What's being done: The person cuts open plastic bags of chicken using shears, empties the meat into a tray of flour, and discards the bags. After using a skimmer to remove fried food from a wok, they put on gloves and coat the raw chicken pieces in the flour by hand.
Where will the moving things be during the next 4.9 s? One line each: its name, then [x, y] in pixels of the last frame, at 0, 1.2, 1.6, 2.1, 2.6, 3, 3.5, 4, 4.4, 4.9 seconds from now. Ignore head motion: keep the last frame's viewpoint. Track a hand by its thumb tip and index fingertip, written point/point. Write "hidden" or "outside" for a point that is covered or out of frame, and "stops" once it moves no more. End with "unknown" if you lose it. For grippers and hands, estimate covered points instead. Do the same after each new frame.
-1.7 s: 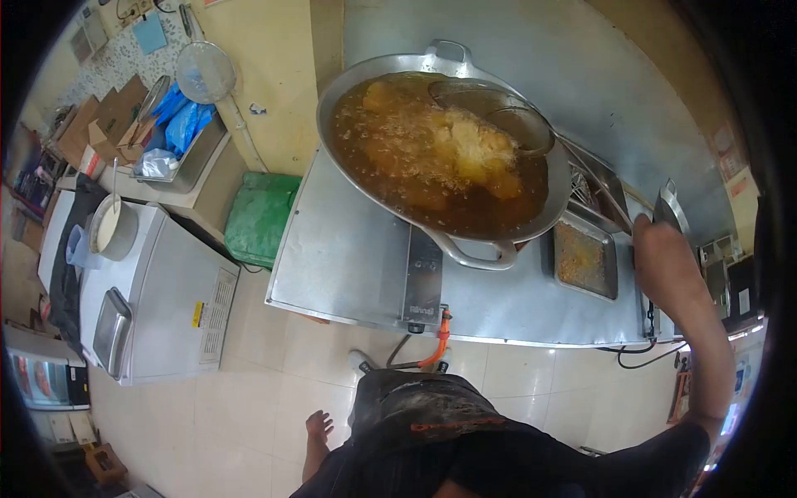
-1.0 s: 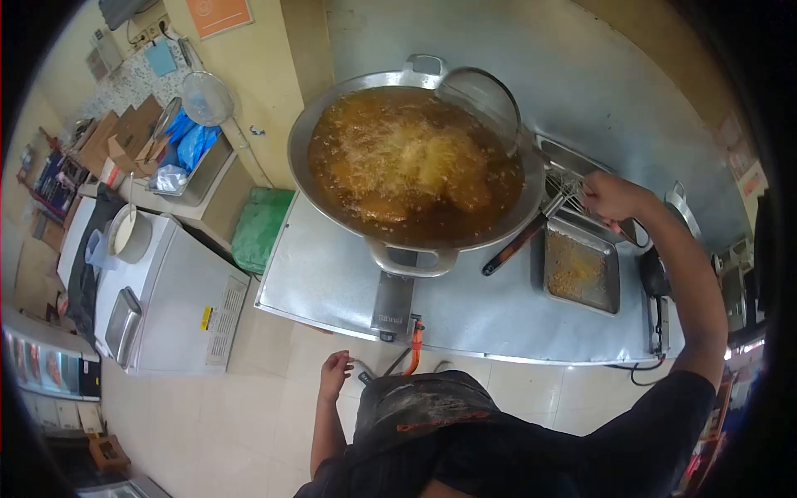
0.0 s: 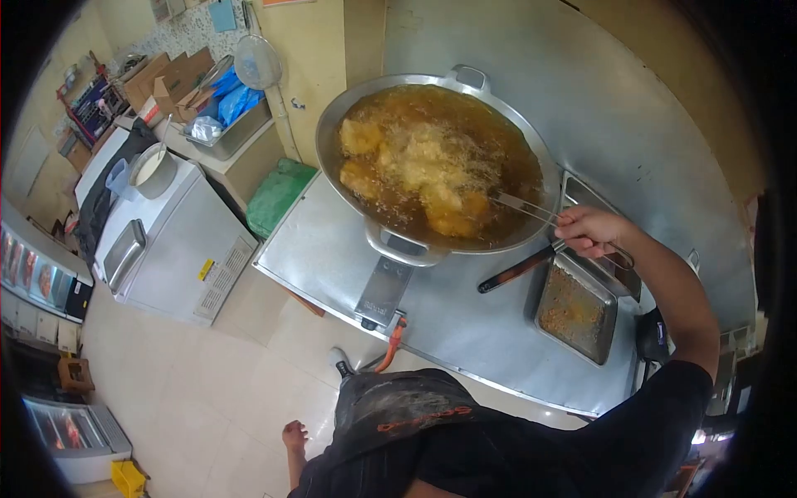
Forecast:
wire mesh skimmer: [504, 199] [489, 130] [494, 117] [496, 121] [617, 155] [667, 252] [644, 311] [643, 316] stops
left hand: [298, 422]/[299, 422] [310, 431]/[308, 428] [281, 372]/[282, 372] [336, 334]/[338, 333] [355, 317]/[372, 326] [374, 305]/[383, 309] [358, 304]/[368, 308] [373, 306]/[382, 308] [357, 313]/[368, 312] [350, 312]/[359, 312]
right hand: [563, 233]/[576, 231] [597, 248]/[598, 245] [588, 290]/[589, 282] [567, 299]/[570, 301] [620, 293]/[632, 303] [647, 310]/[652, 319] [640, 321]/[642, 328] [638, 329]/[640, 335] stops

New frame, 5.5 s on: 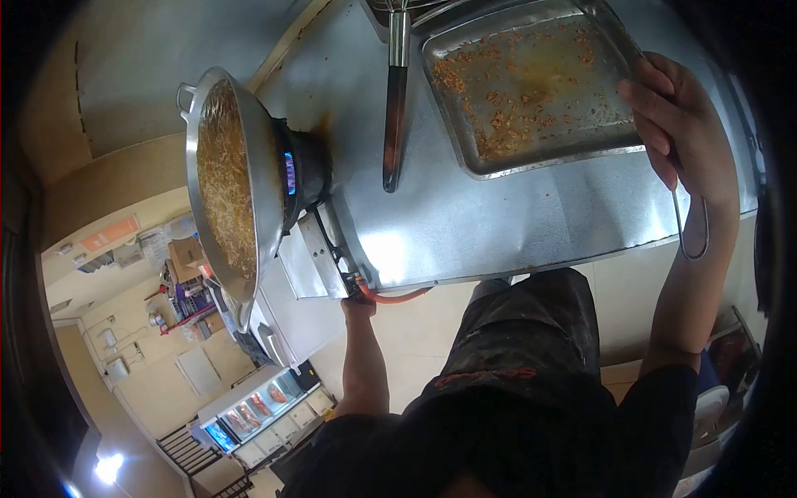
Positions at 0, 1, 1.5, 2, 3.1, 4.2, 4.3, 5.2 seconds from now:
wire mesh skimmer: [608, 37] [610, 36] [609, 34] [606, 21] hidden [87, 241] [48, 164] hidden
left hand: [346, 284]/[353, 275] [346, 284]/[354, 278] [346, 282]/[354, 277] [346, 283]/[354, 277] [370, 313]/[385, 307] [411, 311]/[416, 309] [423, 314]/[428, 313] [457, 327]/[459, 320]
right hand: [623, 76]/[646, 95] [621, 72]/[627, 84] [618, 63]/[635, 81] [610, 55]/[639, 74] outside/[632, 5] [328, 309]/[346, 311] [331, 274]/[361, 285] [691, 359]/[680, 340]

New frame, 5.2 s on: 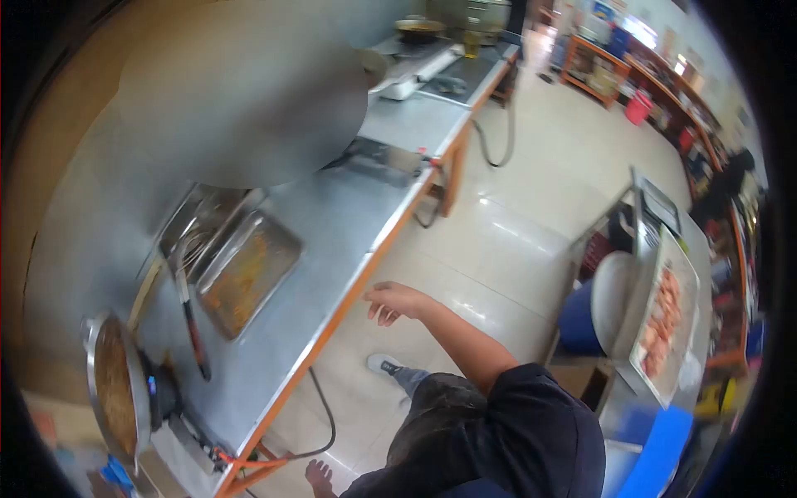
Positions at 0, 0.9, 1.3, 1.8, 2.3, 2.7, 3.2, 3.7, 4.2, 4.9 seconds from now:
clear plastic glove: hidden [694, 355] [694, 355] [687, 351] [720, 309] [703, 325] [714, 309] [710, 299] [715, 288] [726, 296]
left hand: [313, 461]/[316, 458] [525, 224]/[522, 227] [624, 187]/[622, 186] [690, 198]/[694, 196] [715, 297]/[717, 299] [698, 307]/[701, 308] [705, 299]/[708, 300] [711, 283]/[711, 283] [705, 281]/[709, 281] [710, 287]/[713, 285]
right hand: [362, 292]/[365, 300] [703, 303]/[702, 306] [698, 362]/[694, 371] [697, 362]/[695, 371] [718, 299]/[719, 303] [698, 331]/[696, 344] [712, 308]/[709, 318] [701, 302]/[702, 313] [718, 294]/[718, 304] [734, 317]/[732, 312]

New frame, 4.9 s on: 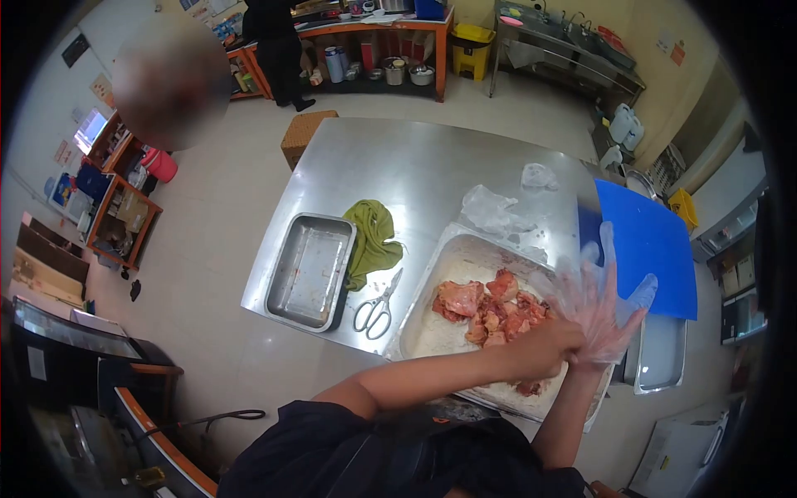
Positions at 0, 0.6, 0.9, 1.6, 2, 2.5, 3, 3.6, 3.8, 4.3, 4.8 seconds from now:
large metal tray of flour: [498, 324] [498, 324] [498, 324] [498, 324] [498, 324] [498, 324] [498, 324] [510, 343] [513, 344] [516, 342] [516, 338]
pile of raw chicken pieces: [498, 311] [498, 311] [498, 311] [498, 311] [498, 311] [498, 311] [498, 311] [521, 335] [521, 335] [524, 333] [529, 333]
clear plastic glove: [491, 209] [491, 209] [499, 203] [489, 278] [493, 303] [494, 311] hidden hidden hidden hidden hidden
left hand: [569, 356]/[572, 354] [495, 191]/[483, 184] [498, 188]/[495, 193] [480, 288]/[499, 285] [478, 280]/[511, 291] [479, 282]/[529, 281] [477, 275]/[477, 259] [425, 305]/[422, 300] [419, 314]/[416, 307] [426, 320]/[422, 316] [487, 311]/[458, 300]
right hand: [646, 305]/[612, 259] [657, 332]/[629, 303] [631, 357]/[622, 335] [505, 339]/[507, 333] [500, 363]/[506, 359] [497, 371]/[504, 365] [538, 376]/[539, 375] [567, 405]/[576, 395] [576, 394]/[585, 386] [585, 377]/[593, 372] [592, 326]/[578, 340]

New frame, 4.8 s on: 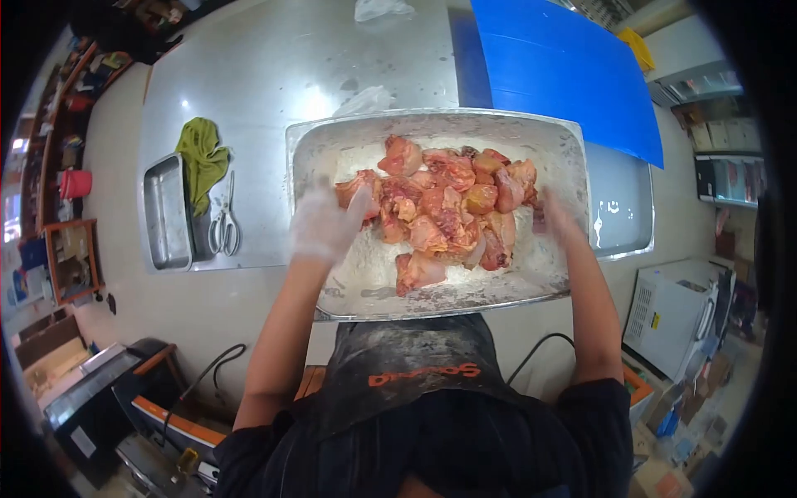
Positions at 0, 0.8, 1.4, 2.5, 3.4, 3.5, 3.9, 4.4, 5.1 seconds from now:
pile of raw chicken pieces: [442, 209] [459, 224] [453, 229] [430, 230] [439, 220] [441, 229] [440, 226] [457, 206] [436, 222]
left hand: [367, 194]/[330, 189] [446, 182]/[437, 175] [472, 246]/[451, 206] [354, 166]/[340, 171] [417, 146]/[391, 150] [397, 169]/[362, 170] [410, 195]/[415, 197] [455, 236]/[448, 171] [370, 195]/[355, 196]
right hand: [544, 183]/[529, 200] [495, 221]/[479, 188] [478, 228]/[488, 192] [491, 196]/[487, 186] [499, 186]/[494, 145] [504, 177]/[508, 161] [466, 199]/[463, 199] [495, 232]/[481, 159] [523, 199]/[523, 180]

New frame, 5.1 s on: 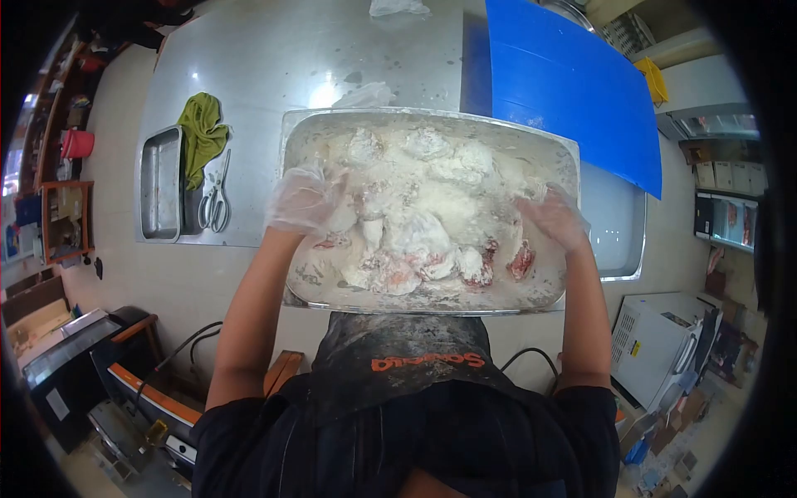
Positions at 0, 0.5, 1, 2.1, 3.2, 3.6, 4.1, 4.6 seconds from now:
pile of raw chicken pieces: [417, 224] [415, 224] [422, 214] [433, 231] [420, 222] [420, 215] [428, 236] [428, 239]
left hand: [353, 190]/[340, 189] [373, 228]/[345, 196] [410, 254]/[411, 234] [350, 164]/[336, 181] [378, 183]/[366, 154] [377, 139]/[388, 142] [350, 210]/[341, 201] [396, 201]/[414, 202]
right hand: [510, 212]/[513, 193] [472, 217]/[462, 226] [454, 242]/[440, 236] [504, 196]/[502, 187] [492, 217]/[490, 186] [457, 162]/[448, 154] [490, 210]/[491, 206] [453, 217]/[436, 220]

